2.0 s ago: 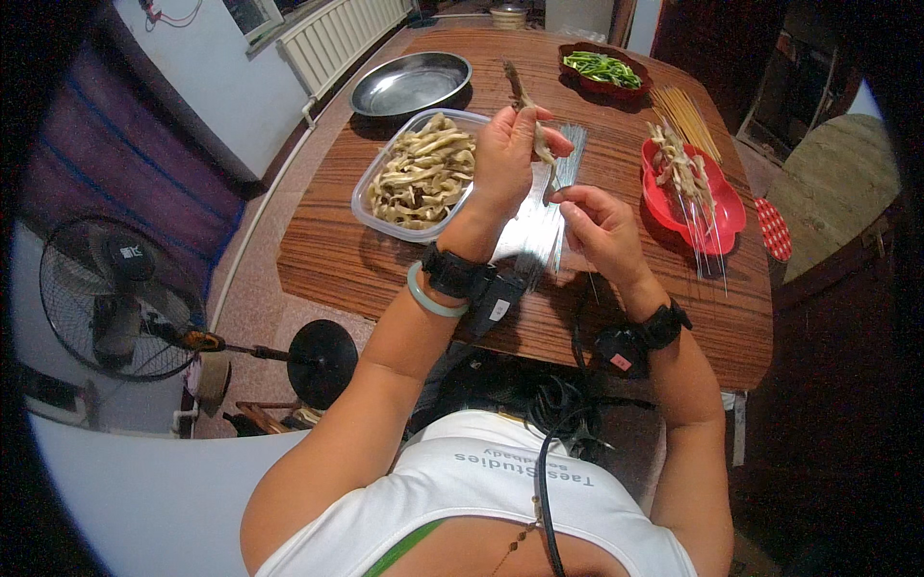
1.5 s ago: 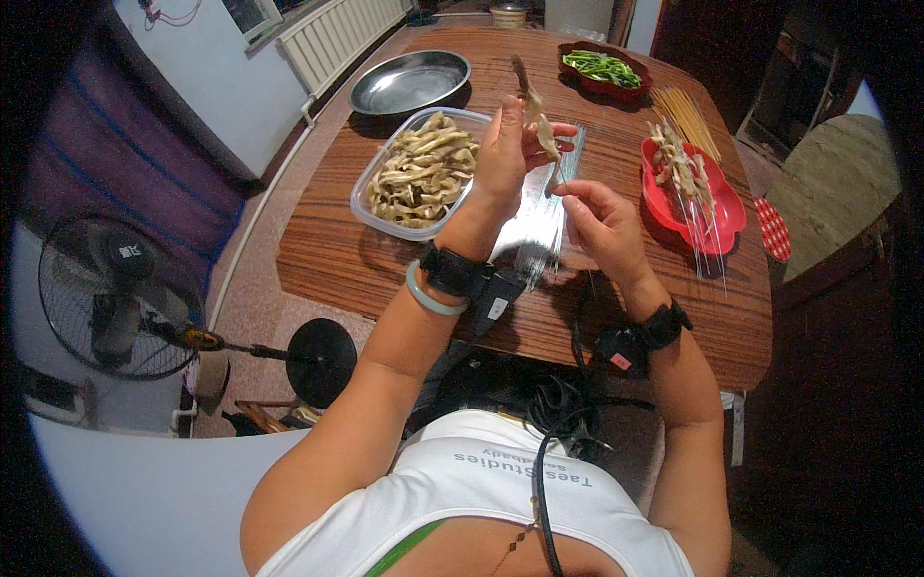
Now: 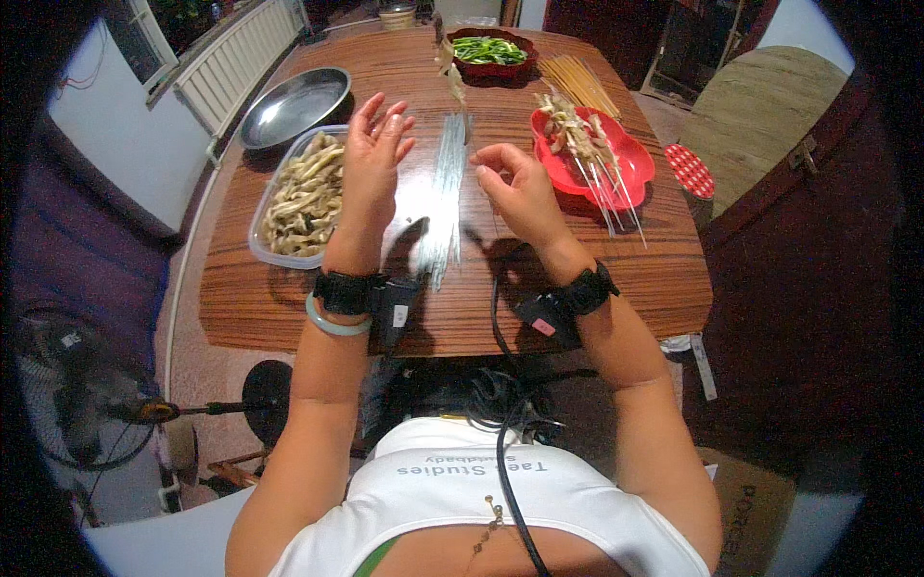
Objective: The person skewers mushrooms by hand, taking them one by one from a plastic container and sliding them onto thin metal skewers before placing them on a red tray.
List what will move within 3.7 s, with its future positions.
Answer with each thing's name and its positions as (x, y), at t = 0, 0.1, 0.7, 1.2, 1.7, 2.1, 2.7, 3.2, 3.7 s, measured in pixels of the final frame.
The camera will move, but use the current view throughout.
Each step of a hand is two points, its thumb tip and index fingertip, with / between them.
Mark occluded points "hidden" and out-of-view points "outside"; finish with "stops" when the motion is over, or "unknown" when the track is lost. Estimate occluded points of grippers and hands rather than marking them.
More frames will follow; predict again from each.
metal skewer loaded with mushrooms: (459, 95) (482, 83) (586, 137) (595, 144) hidden hidden hidden hidden hidden
thin metal skewer: hidden hidden hidden hidden hidden hidden (471, 201) (478, 195) (500, 165)
pale mushroom strip: hidden hidden hidden hidden hidden hidden hidden (300, 189) (413, 123)
left hand: (398, 115)/(384, 98) (402, 115)/(391, 98) (402, 119)/(398, 98) (397, 115)/(393, 98) (377, 105)/(372, 89) (357, 104)/(355, 89) (300, 195)/(296, 192) (297, 192)/(294, 189) (403, 127)/(412, 116)
right hand: (482, 172)/(478, 163) (502, 159)/(498, 153) (605, 162)/(605, 157) (612, 159)/(614, 156) (461, 196)/(486, 192) (464, 192)/(480, 199) (465, 188)/(479, 199) (475, 192)/(479, 196) (505, 184)/(501, 182)

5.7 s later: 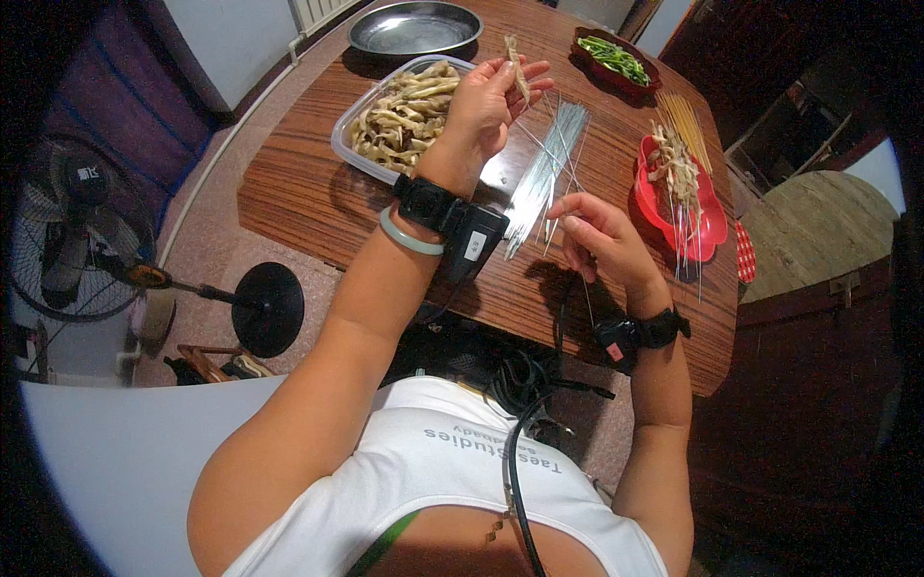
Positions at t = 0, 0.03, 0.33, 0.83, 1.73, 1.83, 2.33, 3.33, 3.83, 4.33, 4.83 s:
thin metal skewer: (569, 196) (569, 196) (570, 197) (571, 194) (574, 190) (575, 189) (576, 186) (577, 185) (579, 185) (577, 182) (587, 175)
pale mushroom strip: (517, 69) (517, 69) (515, 69) (521, 68) (534, 73) (539, 75) (548, 83) (531, 81) (543, 87) (553, 98) (579, 128)
left hand: (510, 62)/(523, 62) (510, 63)/(523, 62) (507, 62)/(521, 61) (513, 64)/(524, 64) (528, 66)/(540, 68) (535, 70)/(544, 69) (543, 75)/(555, 77) (524, 62)/(537, 69) (537, 68)/(549, 80) (553, 80)/(561, 94) (584, 111)/(585, 125)
right hand: (570, 220)/(554, 218) (570, 220)/(554, 218) (570, 220)/(553, 218) (570, 217)/(556, 214) (572, 215)/(556, 212) (572, 214)/(556, 211) (577, 210)/(559, 204) (580, 207)/(561, 200) (582, 205)/(564, 195) (581, 203)/(564, 194) (589, 197)/(572, 192)

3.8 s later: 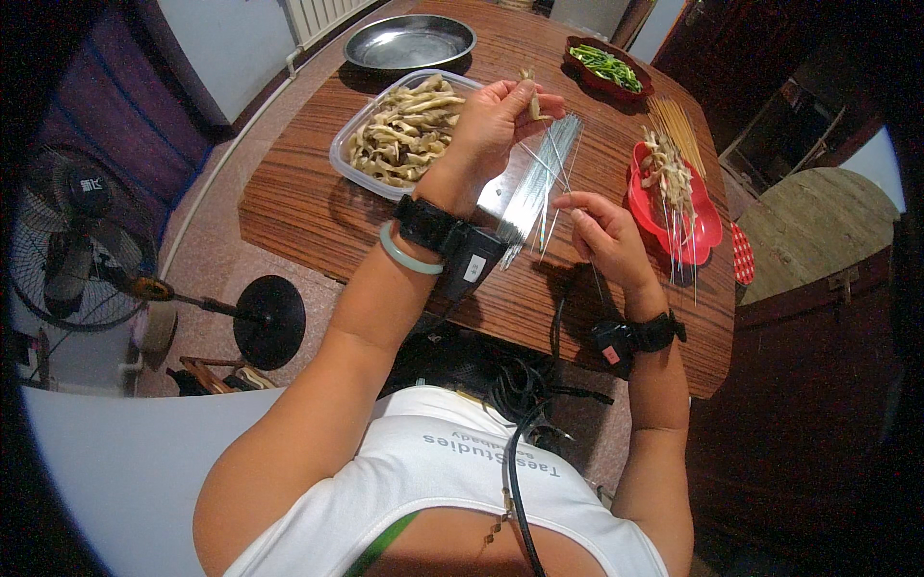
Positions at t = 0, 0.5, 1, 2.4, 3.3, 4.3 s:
pale mushroom strip: (533, 98) (543, 109) (569, 137) (574, 143) (583, 147) (583, 152)
left hand: (526, 80)/(538, 91) (543, 91)/(551, 104) (573, 120)/(575, 134) (569, 119)/(568, 123) (432, 122)/(455, 113) (375, 75)/(385, 73)
right hand: (574, 213)/(557, 204) (573, 211)/(557, 203) (581, 204)/(564, 201) (583, 200)/(570, 189) stops

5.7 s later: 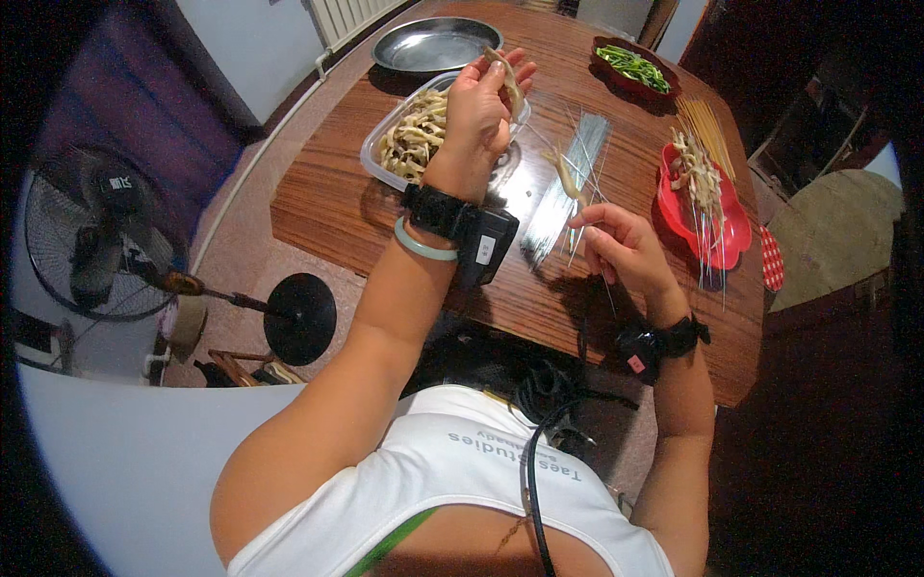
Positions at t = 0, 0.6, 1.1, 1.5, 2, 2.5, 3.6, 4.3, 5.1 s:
thin metal skewer: (580, 206) (576, 209) (576, 210) (577, 207) (578, 204) (581, 199) (584, 195) (594, 186) (584, 177)
pale mushroom strip: (567, 177) (559, 183) (559, 184) (561, 180) (564, 177) (567, 176) (572, 177) (585, 164) (571, 155)
mushroom strip with dark cap: (510, 82) (491, 73) (488, 73) (490, 71) (505, 77) (515, 82) (528, 84) (567, 109) (554, 101)
left hand: (498, 62)/(502, 53) (476, 54)/(481, 48) (472, 54)/(473, 49) (473, 56)/(474, 51) (488, 61)/(504, 57) (496, 63)/(514, 63) (509, 61)/(525, 69) (567, 87)/(565, 87) (552, 84)/(555, 87)
right hand: (587, 231)/(575, 227) (584, 235)/(572, 232) (584, 236)/(572, 233) (586, 233)/(574, 230) (586, 231)/(574, 227) (588, 228)/(575, 224) (590, 226)/(577, 223) (598, 213)/(584, 208) (592, 217)/(577, 199)

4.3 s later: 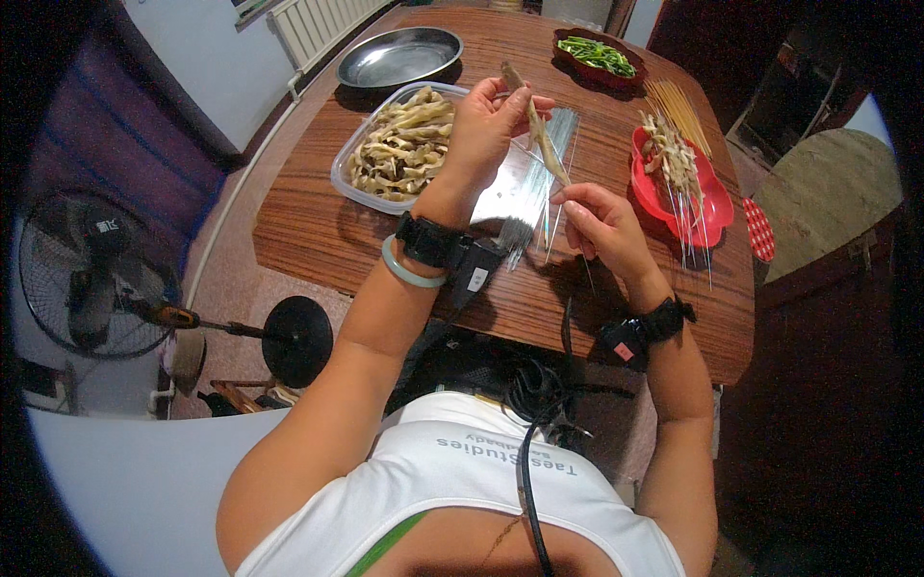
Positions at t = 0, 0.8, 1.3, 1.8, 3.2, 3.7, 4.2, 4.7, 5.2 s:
thin metal skewer: (563, 180) (552, 173) (552, 172) (546, 176) (645, 145) (680, 189) hidden hidden hidden
pale mushroom strip: (552, 160) (537, 152) (537, 147) (532, 158) (640, 106) (678, 166) hidden hidden hidden
mushroom strip with dark cap: (528, 107) (515, 101) (517, 101) (507, 115) (636, 56) (675, 134) hidden hidden hidden
thin metal skewer: hidden hidden hidden hidden (577, 193) (577, 193) (577, 193) (557, 171) (565, 180)
left hand: (525, 85)/(525, 86) (511, 84)/(515, 86) (502, 80)/(518, 86) (490, 78)/(506, 85) (543, 110)/(539, 97) (541, 98)/(552, 94) (424, 123)/(426, 124) (394, 134)/(394, 123) (390, 118)/(395, 111)
right hand: (569, 207)/(556, 204) (564, 212)/(548, 196) (563, 211)/(549, 193) (561, 215)/(546, 199) (637, 171)/(632, 156) (693, 190)/(691, 181) (676, 185)/(675, 178) (573, 185)/(587, 182) (575, 193)/(577, 189)

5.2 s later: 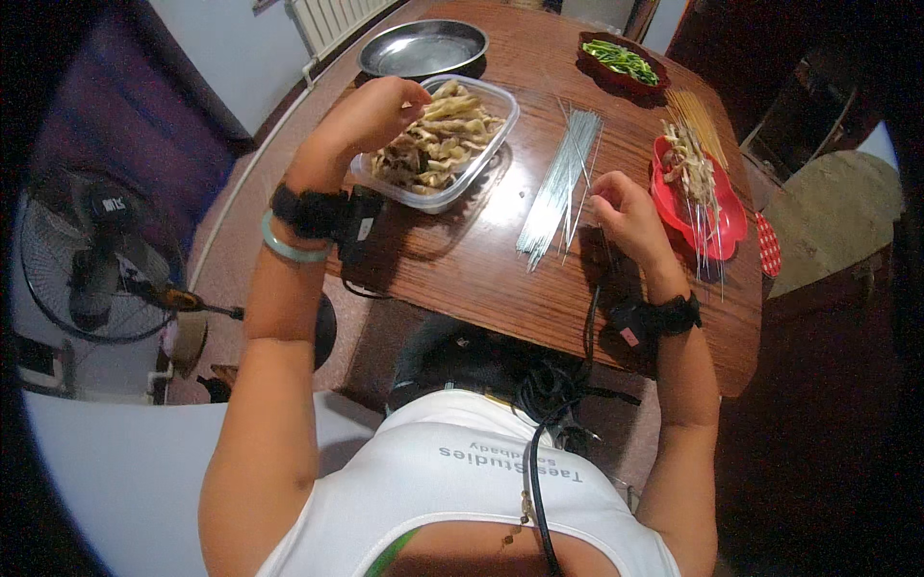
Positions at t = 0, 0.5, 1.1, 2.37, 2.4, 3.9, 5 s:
thin metal skewer: (589, 185) (598, 190) (619, 171) (559, 212) (559, 212) (558, 215) (595, 201)
long curved mushroom strip: hidden (457, 100) (550, 83) (486, 85) (485, 85) hidden (494, 88)
left hand: (417, 110)/(423, 103) (443, 113)/(442, 108) (540, 74)/(544, 69) (474, 71)/(484, 66) (473, 71)/(483, 66) unknown
right hand: (598, 199)/(600, 195) (604, 197)/(601, 191) (619, 179)/(611, 168) (569, 236)/(560, 244) (569, 236)/(560, 244) (567, 238)/(560, 246) (612, 194)/(599, 168)

